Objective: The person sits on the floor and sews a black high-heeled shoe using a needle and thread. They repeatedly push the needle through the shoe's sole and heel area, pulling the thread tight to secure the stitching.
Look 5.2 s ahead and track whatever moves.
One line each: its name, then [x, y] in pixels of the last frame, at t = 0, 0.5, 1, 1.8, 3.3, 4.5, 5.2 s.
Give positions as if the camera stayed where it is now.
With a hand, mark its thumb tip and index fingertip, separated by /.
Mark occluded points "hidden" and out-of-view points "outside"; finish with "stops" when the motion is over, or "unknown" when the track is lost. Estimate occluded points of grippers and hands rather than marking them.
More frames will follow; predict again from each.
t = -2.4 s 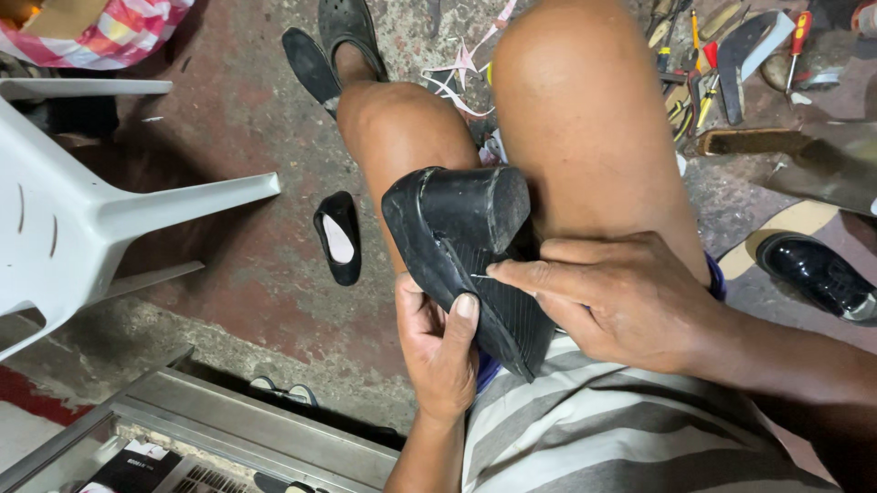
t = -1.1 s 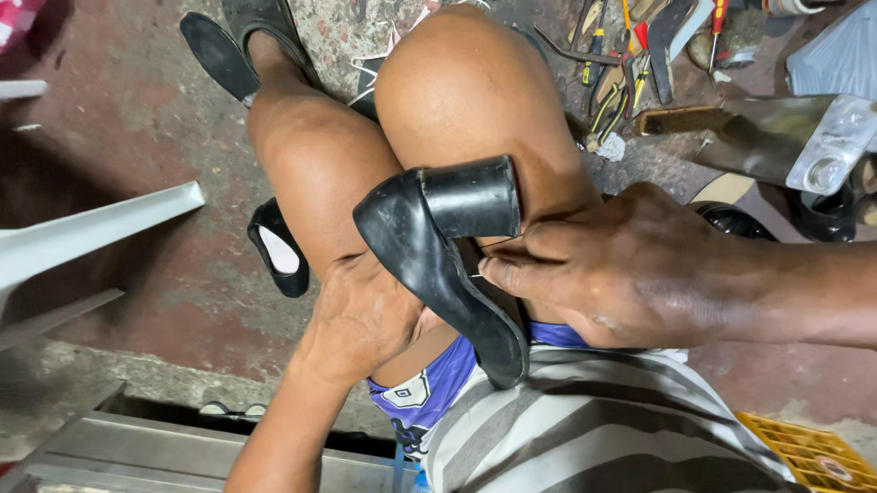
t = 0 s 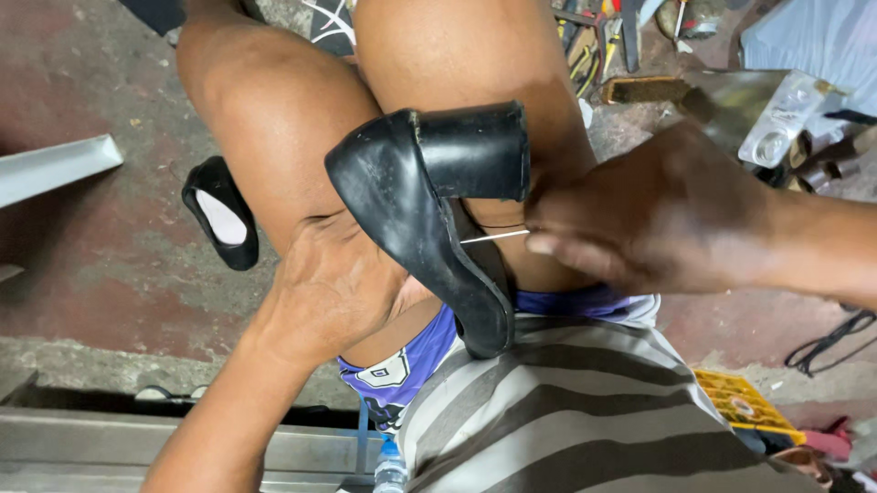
black high-heeled shoe: [425, 219] [421, 230] [423, 228] [458, 224] [413, 224] [416, 223] [428, 211]
wooden-handled sewing awl: [528, 233] [521, 245] [512, 238] [520, 240] [516, 238] [544, 251] [582, 262]
black thread: hidden hidden hidden [349, 291] [307, 286] [505, 242] [532, 256]
left hand: [438, 278]/[411, 245] [429, 281]/[409, 248] [425, 278]/[405, 252] [209, 325]/[211, 323] [411, 271]/[407, 270] [452, 266]/[422, 257] [513, 276]/[497, 253]
right hand: [554, 243]/[580, 238] [541, 258]/[534, 245] [497, 257]/[508, 251] [528, 250]/[519, 253] [511, 257]/[497, 244] [589, 279]/[571, 255] [603, 269]/[585, 268]

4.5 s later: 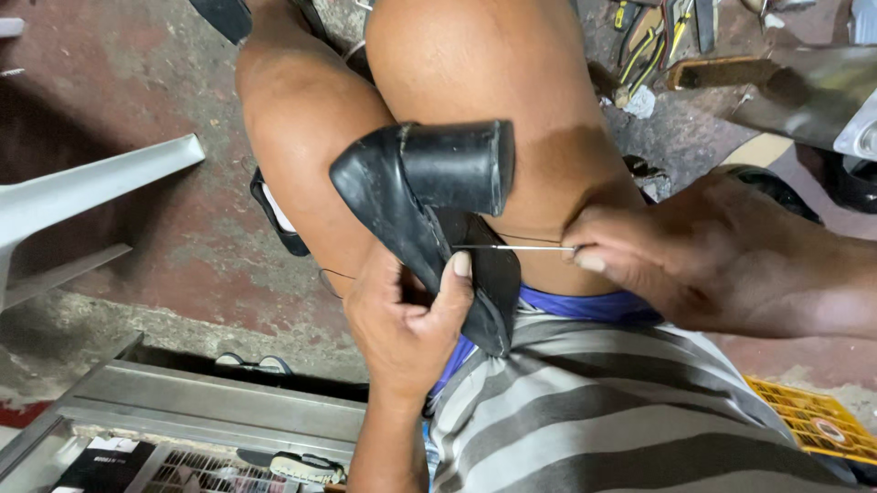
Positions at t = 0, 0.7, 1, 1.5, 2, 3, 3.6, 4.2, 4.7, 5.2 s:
black high-heeled shoe: [428, 219] [431, 208] [448, 212] [435, 219] [428, 222] [442, 212] [448, 214] [426, 227] [430, 213] [426, 209]
wooden-handled sewing awl: [565, 248] [605, 261] [554, 277] [629, 235] [698, 196] [534, 246] [568, 238] [535, 262] [516, 251] [510, 250]
black thread: [518, 238] [543, 253] [362, 268] [556, 221] [557, 215] [490, 285] [559, 163] [546, 158] [559, 149] [553, 144]
left hand: [460, 261]/[431, 252] [516, 273]/[493, 250] [489, 274]/[472, 277] [405, 297]/[369, 270] [394, 283]/[376, 256] [510, 292]/[424, 165] [503, 285]/[403, 159] [401, 267]/[362, 245] [408, 282]/[386, 330] [337, 266]/[291, 243]
right hand: [610, 278]/[595, 253] [624, 269]/[610, 266] [583, 284]/[557, 280] [726, 199]/[698, 201] [590, 236]/[573, 214] [526, 241]/[531, 227] [584, 241]/[573, 199] [516, 308]/[499, 207] [464, 300]/[450, 198] [472, 320]/[453, 198]

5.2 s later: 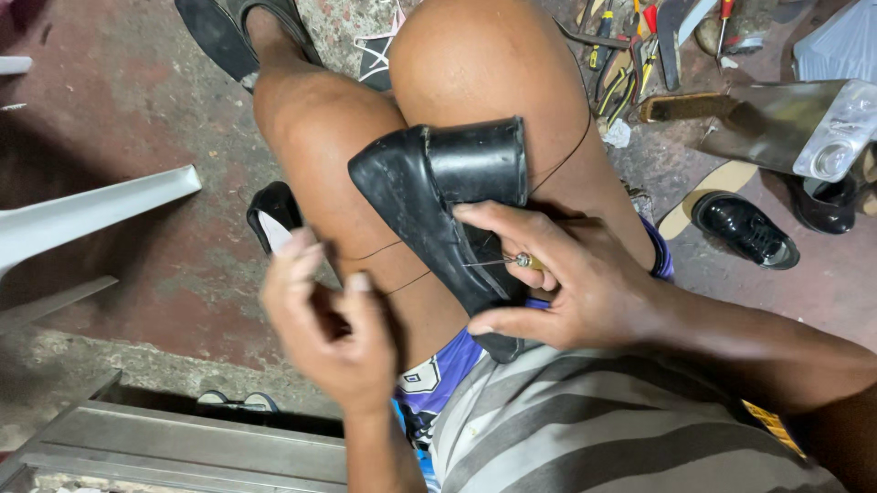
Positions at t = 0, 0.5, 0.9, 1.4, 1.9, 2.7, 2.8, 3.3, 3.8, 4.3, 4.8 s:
black high-heeled shoe: [441, 223] [454, 234] [446, 235] [449, 242] [449, 240] [433, 259] [430, 262] [450, 253] [462, 219] [483, 237] [473, 240]
wooden-handled sewing awl: [521, 260] [543, 282] [559, 268] [582, 249] [634, 207] [582, 189] [568, 194] [791, 127] [810, 122] [510, 237] [500, 242]
black thread: [559, 164] [579, 173] [566, 182] [587, 171] [570, 151] [532, 139] [546, 132] [570, 174] [617, 167] [614, 165] [628, 145]
left hand: [356, 276]/[315, 253] [454, 271]/[439, 287] [442, 268]/[440, 277] [420, 290]/[417, 282] [443, 272]/[417, 298] [390, 300]/[395, 295] [410, 296]/[406, 282] [383, 224]/[401, 194] [390, 186]/[429, 161] [430, 229]/[442, 185] [429, 246]/[436, 217]
right hand: [485, 328]/[468, 213] [540, 299]/[553, 270] [553, 285]/[556, 235] [549, 259]/[556, 257] [641, 184]/[617, 219] [575, 188]/[571, 229] [563, 190]/[561, 231] [819, 61]/[781, 88] [815, 101]/[788, 104] [547, 257]/[515, 229] [534, 262]/[498, 234]

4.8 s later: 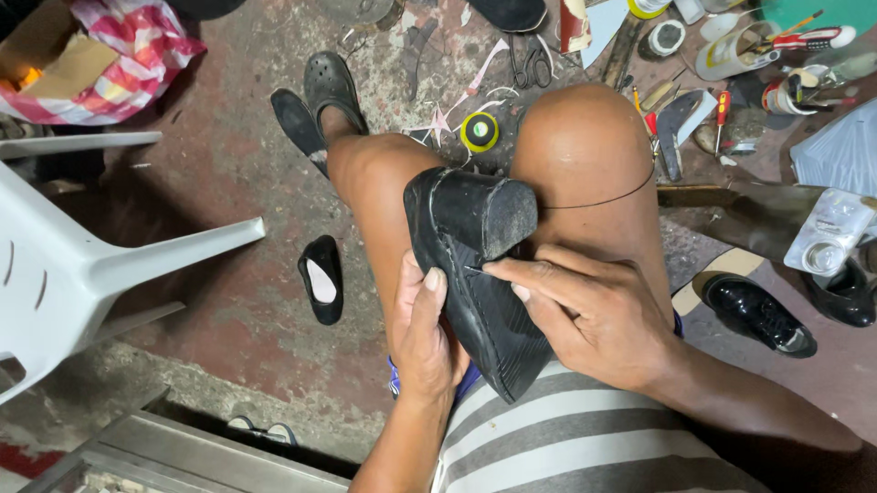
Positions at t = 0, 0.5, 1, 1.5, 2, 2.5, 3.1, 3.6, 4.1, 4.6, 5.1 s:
black high-heeled shoe: [474, 274] [460, 260] [452, 263] [446, 269] [445, 265] [443, 262] [449, 267] [449, 258] stops
wooden-handled sewing awl: [493, 274] [502, 259] [496, 258] [486, 273] [485, 273] [529, 255] [517, 267] [522, 260] [529, 270] stops
black thread: [603, 203] [572, 188] [566, 185] [587, 203] [590, 211] [560, 196] [577, 202] [569, 193] [560, 182] stops
left hand: [436, 275]/[444, 251] [454, 297]/[453, 274] [461, 297]/[442, 270] [441, 301]/[440, 270] [443, 294]/[445, 269] [454, 296]/[443, 270] [441, 294]/[444, 274] [412, 312]/[401, 314] [427, 312]/[412, 289] [384, 285]/[411, 284] [449, 291]/[452, 289]
right hand: [522, 293]/[492, 267] [531, 272]/[503, 251] [529, 267]/[498, 253] [541, 282]/[494, 262] [489, 282]/[510, 261] [538, 278]/[546, 261] [525, 284]/[555, 255] [524, 281]/[549, 256] [533, 284]/[541, 267] [535, 279]/[525, 264] [536, 279]/[526, 261]

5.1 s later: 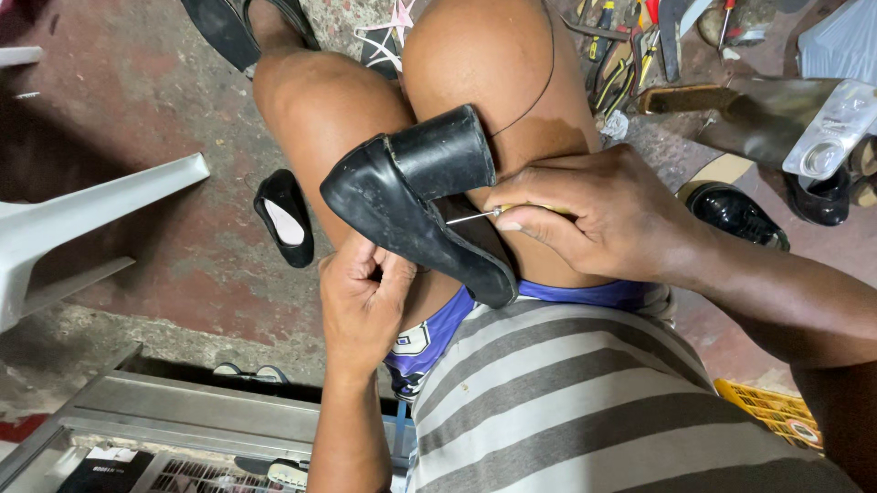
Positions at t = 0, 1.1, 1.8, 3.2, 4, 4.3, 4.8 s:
wooden-handled sewing awl: [496, 211] [494, 215] [498, 229] [568, 221] [692, 70] [616, 134] [500, 234]
black thread: [537, 99] [527, 106] [532, 119] [529, 109] [535, 113] [512, 101] [504, 89]
left hand: [411, 243]/[414, 240] [429, 275]/[414, 253] [455, 236]/[431, 241] [478, 236]/[466, 221] [344, 279]/[326, 221] [363, 266]/[338, 226] [362, 234]/[343, 210]
right hand: [507, 223]/[495, 203] [502, 235]/[496, 212] [525, 246]/[519, 212] [577, 236]/[561, 218] [666, 83]/[678, 79] [831, 53]/[835, 55] [518, 249]/[496, 231]

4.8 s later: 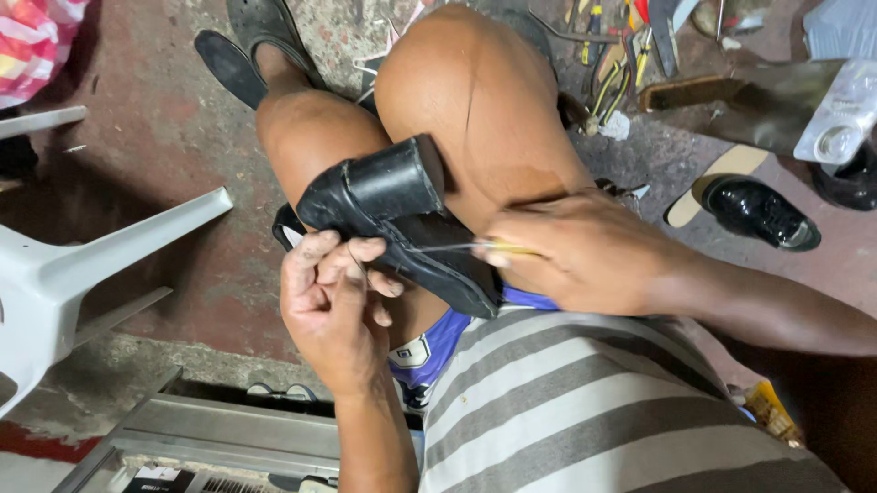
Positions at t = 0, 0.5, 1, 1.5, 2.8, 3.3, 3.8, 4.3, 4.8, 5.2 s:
black high-heeled shoe: [397, 226] [393, 209] [398, 225] [383, 203] [399, 222] [407, 223] [402, 228] [393, 214] [395, 232] [395, 229]
wooden-handled sewing awl: [482, 246] [446, 270] [668, 99] [447, 265] [521, 234] [493, 240] [485, 238] [477, 231] [531, 218] [471, 236]
black thread: [470, 110] [469, 127] [526, 198] [540, 139] [523, 138] [517, 133] [511, 133] [512, 121] [522, 119] [525, 128]
left hand: [351, 259]/[332, 238] [472, 273]/[362, 200] [477, 276]/[357, 204] [464, 276]/[343, 219] [366, 270]/[330, 252] [415, 270]/[382, 256] [406, 273]/[389, 318] [340, 283]/[306, 274] [406, 259]/[405, 245] [356, 277]/[361, 314]
right hand: [499, 260]/[480, 244] [454, 264]/[430, 246] [627, 105]/[629, 110] [436, 260]/[409, 229] [499, 280]/[491, 195] [451, 297]/[434, 197] [445, 289]/[425, 193] [443, 295]/[422, 179] [480, 300]/[492, 186] [475, 245]/[491, 231]

